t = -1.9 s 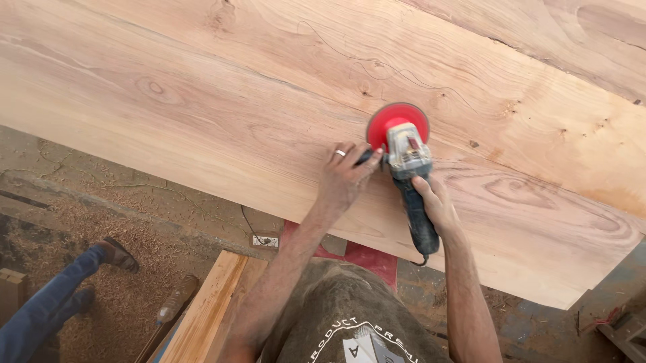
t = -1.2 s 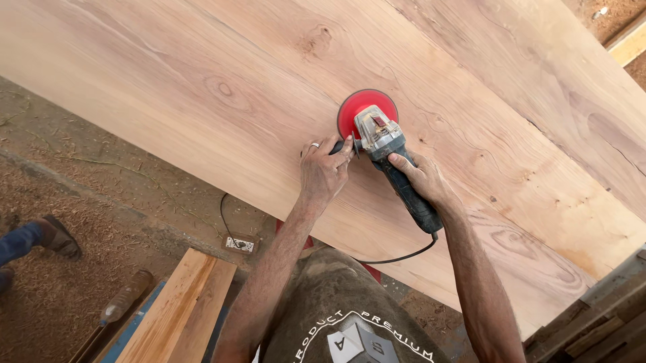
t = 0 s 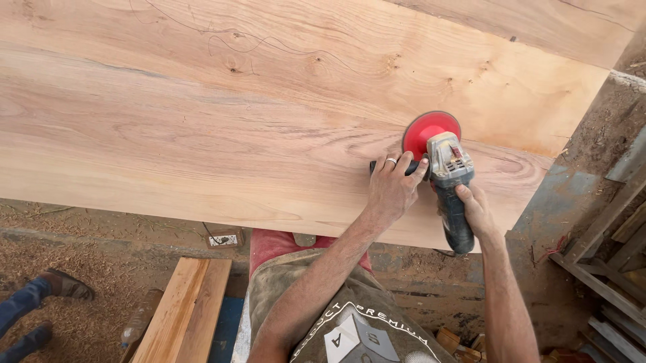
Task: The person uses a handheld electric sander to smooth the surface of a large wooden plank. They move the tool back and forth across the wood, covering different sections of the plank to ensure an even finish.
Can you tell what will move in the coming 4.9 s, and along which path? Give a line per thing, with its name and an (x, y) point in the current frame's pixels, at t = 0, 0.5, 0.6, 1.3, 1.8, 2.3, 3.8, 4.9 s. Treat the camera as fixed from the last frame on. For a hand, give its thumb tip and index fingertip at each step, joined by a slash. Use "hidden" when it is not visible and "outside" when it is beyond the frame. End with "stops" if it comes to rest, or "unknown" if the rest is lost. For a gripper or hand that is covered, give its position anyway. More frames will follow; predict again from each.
electric sander with red disc: (450, 171) (358, 151) (379, 159) (516, 193) (451, 178) (494, 167) (487, 203) (483, 154)
left hand: (409, 183)/(419, 158) (325, 157)/(331, 151) (346, 168)/(352, 156) (475, 191)/(492, 174) (429, 168)/(452, 156) (479, 145)/(500, 132) (461, 199)/(481, 180) (465, 134)/(489, 121)
right hand: (454, 182)/(441, 184) (363, 165)/(366, 164) (386, 171)/(386, 166) (523, 200)/(502, 203) (445, 194)/(425, 192) (497, 178)/(462, 172) (490, 214)/(470, 213) (486, 167)/(450, 166)

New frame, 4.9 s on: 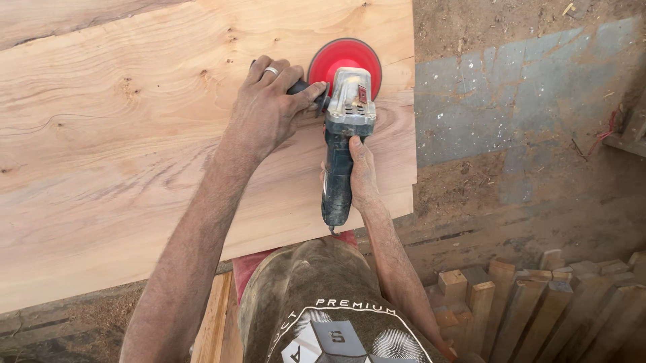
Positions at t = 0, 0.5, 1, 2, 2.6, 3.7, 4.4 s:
electric sander with red disc: (348, 121) (268, 162) (452, 143) (363, 148) (362, 145) (240, 177) (83, 210)
left hand: (309, 111)/(324, 86) (234, 180)/(226, 167) (410, 162)/(409, 136) (320, 138)/(339, 115) (317, 145)/(326, 125) (199, 162)/(207, 146) (45, 210)/(33, 196)
right hand: (358, 134)/(331, 144) (278, 175)/(292, 166) (467, 151)/(463, 156) (373, 159)/(343, 162) (372, 156)/(358, 163) (257, 186)/(239, 188) (90, 217)/(105, 214)

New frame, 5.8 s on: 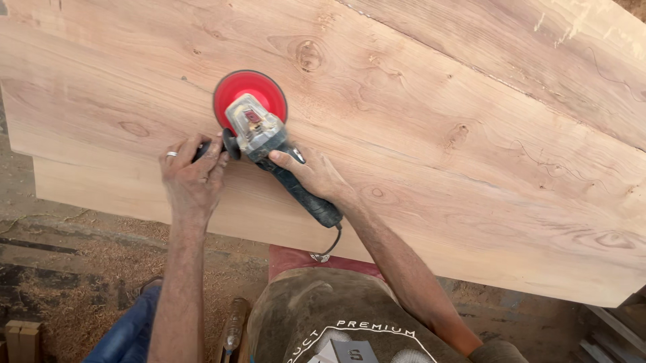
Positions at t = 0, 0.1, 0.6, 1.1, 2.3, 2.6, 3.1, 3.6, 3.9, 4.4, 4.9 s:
electric sander with red disc: (265, 142) (298, 156) (436, 200) (287, 144) (177, 97) (243, 121) (383, 148) (497, 173) (498, 171) (476, 158) (549, 182)
left hand: (229, 155)/(223, 141) (264, 170)/(259, 159) (400, 214)/(406, 192) (251, 161)/(244, 145) (136, 117)/(121, 96) (202, 142)/(192, 121) (344, 169)/(340, 150) (465, 183)/(469, 163) (461, 167)/(479, 149) (445, 170)/(448, 158) (508, 188)/(521, 170)
right hand: (274, 153)/(282, 159) (307, 167)/(309, 164) (450, 210)/(430, 215) (298, 151)/(300, 155) (174, 97)/(214, 112) (251, 127)/(272, 137) (394, 154)/(393, 162) (505, 178)/(485, 188) (505, 177)/(473, 183) (486, 166)/(469, 167) (559, 182)/(532, 194)

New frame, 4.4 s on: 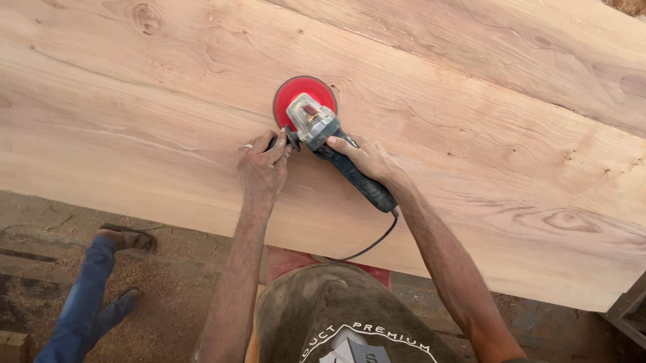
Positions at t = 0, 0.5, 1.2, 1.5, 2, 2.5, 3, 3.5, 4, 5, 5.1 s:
electric sander with red disc: (324, 135) (411, 157) (437, 150) (483, 165) (569, 183) (490, 145) (404, 117) (469, 158) (546, 176) (575, 191) (588, 195)
left hand: (290, 147)/(287, 134) (371, 165)/(376, 145) (409, 158)/(413, 143) (460, 173)/(465, 158) (568, 158)/(574, 155) (467, 119)/(486, 114) (379, 99)/(386, 91) (442, 159)/(448, 148) (530, 175)/(533, 165) (560, 192)/(570, 182) (576, 197)/(588, 185)
right hand: (331, 140)/(337, 150) (422, 157)/(409, 174) (446, 156)/(434, 163) (490, 173)/(477, 179) (578, 196)/(534, 193) (501, 152)/(462, 153) (410, 123)/(385, 142) (478, 161)/(465, 182) (547, 178)/(529, 196) (584, 197)/(553, 201) (594, 202)/(565, 204)

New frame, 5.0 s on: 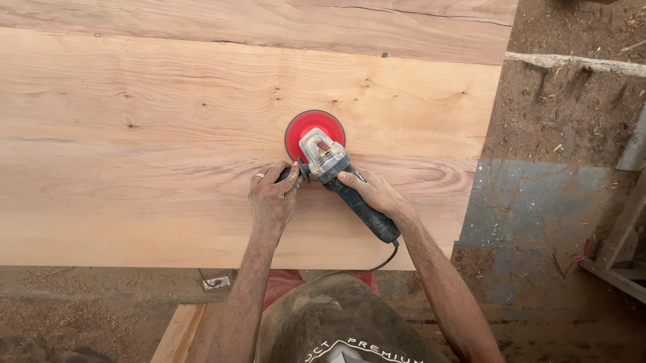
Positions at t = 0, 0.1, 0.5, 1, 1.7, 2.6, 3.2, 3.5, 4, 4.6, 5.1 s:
electric sander with red disc: (333, 169) (361, 167) (440, 183) (438, 174) (431, 173) (396, 143) (288, 141) (228, 138) (158, 129) (64, 126) (2, 123)
left hand: (298, 179)/(300, 164) (326, 177)/(330, 161) (406, 176)/(423, 160) (416, 153)/(431, 142) (416, 150)/(428, 140) (376, 117)/(386, 105) (262, 120)/(268, 108) (194, 122)/(198, 111) (123, 115)/(126, 101) (23, 112)/(23, 97) outside
right hand: (341, 174)/(343, 182) (370, 174)/(369, 179) (446, 188)/(425, 204) (441, 185)/(412, 191) (436, 185)/(405, 186) (402, 152)/(370, 164) (293, 145)/(273, 160) (233, 140)/(223, 161) (159, 134)/(159, 158) (63, 128)/(73, 153) (1, 128)/(19, 153)

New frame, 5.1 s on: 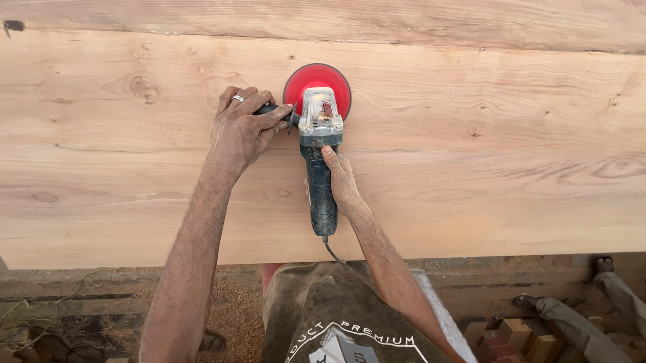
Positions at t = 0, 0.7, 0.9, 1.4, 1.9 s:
electric sander with red disc: (321, 138) (242, 147) (294, 157) (181, 175) (21, 195)
left hand: (285, 126)/(292, 112) (203, 164)/(194, 148) (255, 166)/(247, 146) (141, 172)/(137, 154) outside
right hand: (329, 145)/(314, 166) (249, 151)/(268, 159) (310, 156)/(308, 175) (189, 179)/(190, 190) (27, 195)/(86, 205)

